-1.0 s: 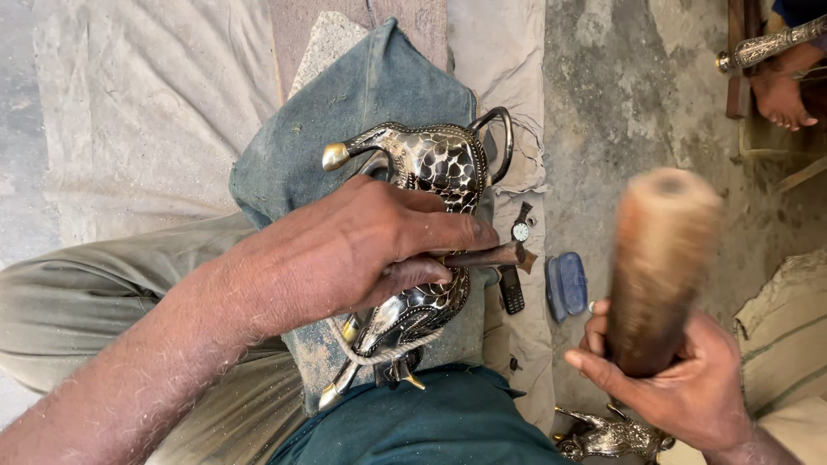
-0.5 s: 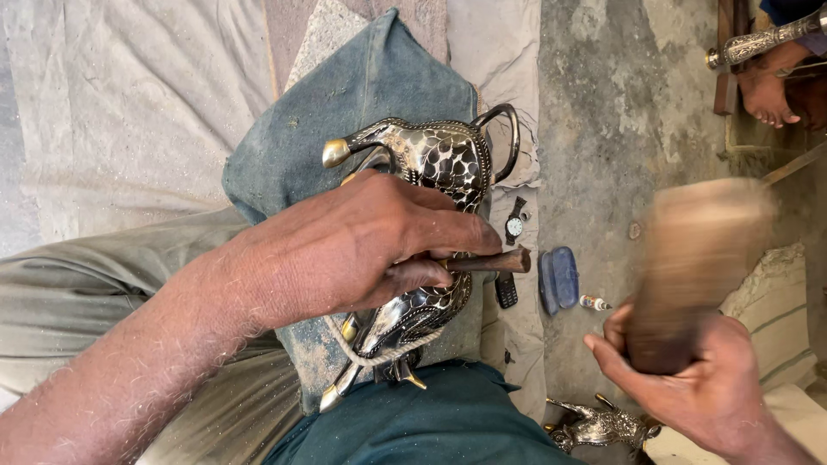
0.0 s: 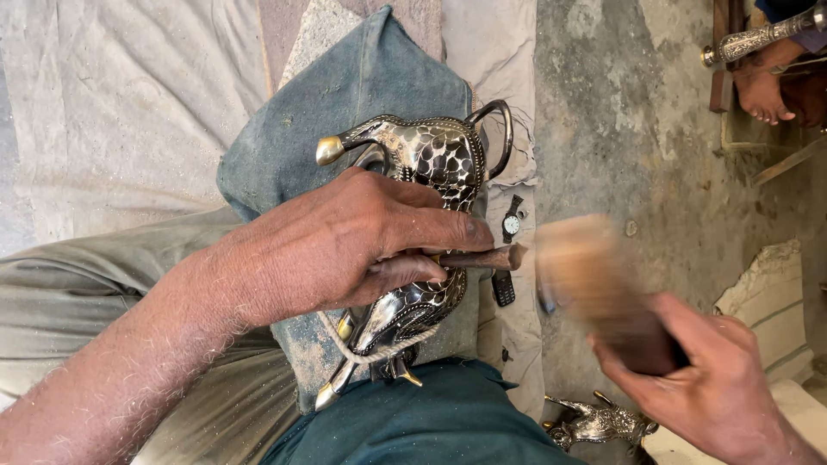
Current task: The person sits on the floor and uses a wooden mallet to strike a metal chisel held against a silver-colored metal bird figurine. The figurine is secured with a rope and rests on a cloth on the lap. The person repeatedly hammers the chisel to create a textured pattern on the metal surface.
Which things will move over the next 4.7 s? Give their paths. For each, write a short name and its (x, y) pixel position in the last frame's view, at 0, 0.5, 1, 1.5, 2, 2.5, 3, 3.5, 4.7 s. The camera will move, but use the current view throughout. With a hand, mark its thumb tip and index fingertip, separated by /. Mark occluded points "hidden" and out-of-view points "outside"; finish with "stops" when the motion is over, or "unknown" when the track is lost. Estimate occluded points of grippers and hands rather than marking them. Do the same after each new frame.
wooden mallet: (605, 297) (640, 292) (602, 303) (625, 300) (718, 289) (593, 303) (737, 314) (643, 303) (701, 301)
left hand: (450, 287)/(504, 239) (452, 286)/(505, 241) (450, 286)/(501, 241) (445, 285)/(502, 237) (443, 283)/(498, 235) (442, 278)/(495, 236) (446, 279)/(496, 236) (448, 276)/(500, 240) (446, 270)/(495, 239)
right hand: (594, 354)/(616, 317) (597, 348)/(628, 314) (591, 343)/(618, 310) (599, 341)/(640, 304) (604, 332)/(630, 317) (580, 346)/(609, 307) (597, 353)/(617, 301) (606, 336)/(641, 303) (601, 338)/(629, 314)

